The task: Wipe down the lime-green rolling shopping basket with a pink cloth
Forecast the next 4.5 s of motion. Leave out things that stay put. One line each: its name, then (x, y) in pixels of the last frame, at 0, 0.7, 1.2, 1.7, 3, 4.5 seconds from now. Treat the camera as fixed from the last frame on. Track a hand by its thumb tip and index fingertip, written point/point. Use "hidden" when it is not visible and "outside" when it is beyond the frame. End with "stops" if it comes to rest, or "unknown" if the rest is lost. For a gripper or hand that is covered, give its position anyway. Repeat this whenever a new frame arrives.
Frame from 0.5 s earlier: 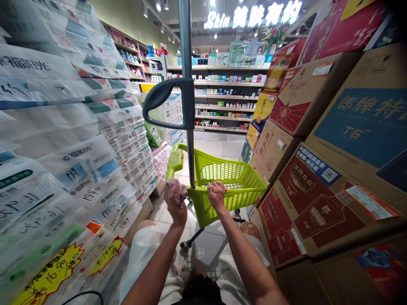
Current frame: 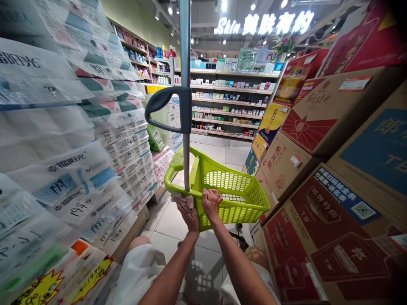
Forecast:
lime-green rolling shopping basket: (218, 193) (217, 189) (216, 187) (216, 189) (213, 187) (190, 174)
left hand: (191, 203)/(176, 198) (192, 206)/(187, 203) (189, 194)/(176, 190) unknown
right hand: (206, 190)/(201, 198) (207, 187)/(203, 196) (206, 187)/(202, 195) (206, 187)/(202, 194) (213, 189)/(208, 195) (207, 187)/(206, 187)

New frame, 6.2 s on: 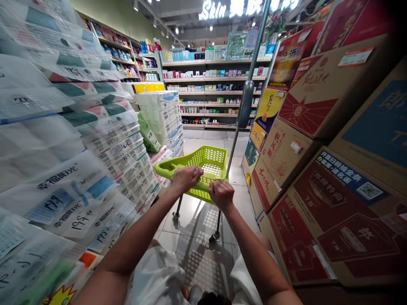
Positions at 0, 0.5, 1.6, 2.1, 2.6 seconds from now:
pink cloth: (191, 177) (196, 172) (185, 189) (183, 189) (174, 187)
left hand: (202, 172)/(198, 174) (206, 166)/(200, 169) (186, 187)/(175, 184) (174, 184)/(179, 180) (165, 186)/(175, 181)
right hand: (211, 184)/(210, 190) (220, 182)/(218, 188) (226, 181)/(224, 186) (228, 181)/(225, 186) (231, 181)/(228, 186)

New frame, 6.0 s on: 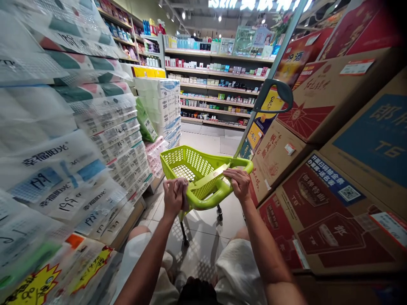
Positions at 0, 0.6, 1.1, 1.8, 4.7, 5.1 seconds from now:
pink cloth: (181, 190) (183, 187) (183, 204) (185, 191) (179, 186) (185, 186)
left hand: (181, 182)/(177, 180) (187, 185)/(187, 184) (180, 195)/(179, 193) (186, 185)/(183, 185) (179, 183)/(179, 181) unknown
right hand: (232, 179)/(222, 175) (235, 179)/(225, 176) (237, 178)/(227, 175) (221, 188)/(217, 195) (220, 190)/(219, 194) (226, 193)/(224, 193)

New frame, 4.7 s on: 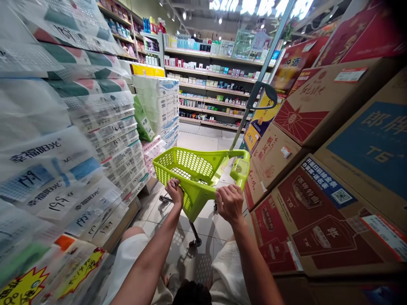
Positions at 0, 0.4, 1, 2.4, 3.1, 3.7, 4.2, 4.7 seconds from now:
pink cloth: (176, 187) (182, 187) (194, 187) (192, 196) (178, 191) (177, 200) (179, 201) (160, 183)
right hand: (218, 192)/(217, 197) (223, 196)/(221, 196) (230, 196)/(227, 197) (237, 192)/(238, 200) (238, 191)/(239, 200) (243, 192)/(244, 200) (246, 192)/(247, 200) (253, 191)/(252, 196)

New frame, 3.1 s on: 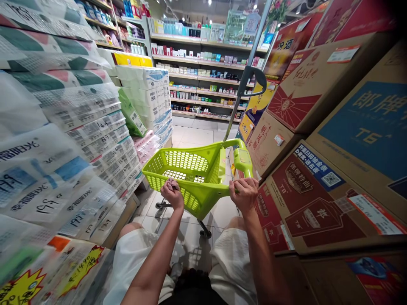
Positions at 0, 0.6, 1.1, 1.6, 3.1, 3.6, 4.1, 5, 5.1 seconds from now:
lime-green rolling shopping basket: (192, 178) (192, 178) (194, 179) (195, 178) (198, 178) (198, 179) (198, 179) (199, 181) (201, 181)
pink cloth: (172, 186) (172, 194) (175, 196) (154, 179) (163, 196) (172, 206) (176, 202) (159, 202) (162, 208)
left hand: (174, 189)/(172, 184) (172, 194)/(169, 190) (175, 191)/(170, 189) (158, 186)/(157, 178) (166, 199)/(161, 192) (170, 202)/(166, 201) (177, 198)/(171, 195) (159, 202)/(153, 203) (161, 206)/(156, 208)
right hand: (231, 181)/(232, 190) (236, 182)/(238, 189) (239, 182)/(240, 189) (246, 180)/(246, 185) (213, 185)/(216, 186) (215, 186)/(218, 187) (216, 186)/(219, 186) (222, 185)/(225, 188) (225, 184)/(228, 188)

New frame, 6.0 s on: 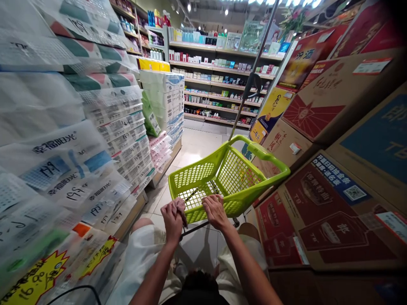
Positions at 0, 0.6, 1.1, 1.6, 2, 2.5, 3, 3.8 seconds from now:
pink cloth: (179, 208) (206, 202) (174, 210) (166, 182) (187, 213) (189, 218) (180, 205) (194, 196)
left hand: (176, 208)/(176, 202) (216, 203)/(222, 198) (179, 217)/(183, 212) (167, 180)/(169, 178) (185, 213)/(187, 204) (187, 221)/(189, 210) (179, 208)/(179, 201) (190, 198)/(195, 190)
right hand: (207, 203)/(203, 205) (235, 192)/(232, 195) (233, 192)/(229, 196) (233, 190)/(229, 195) (238, 188)/(234, 194) (228, 193)/(225, 193) (211, 215)/(212, 222) (219, 218)/(218, 216)

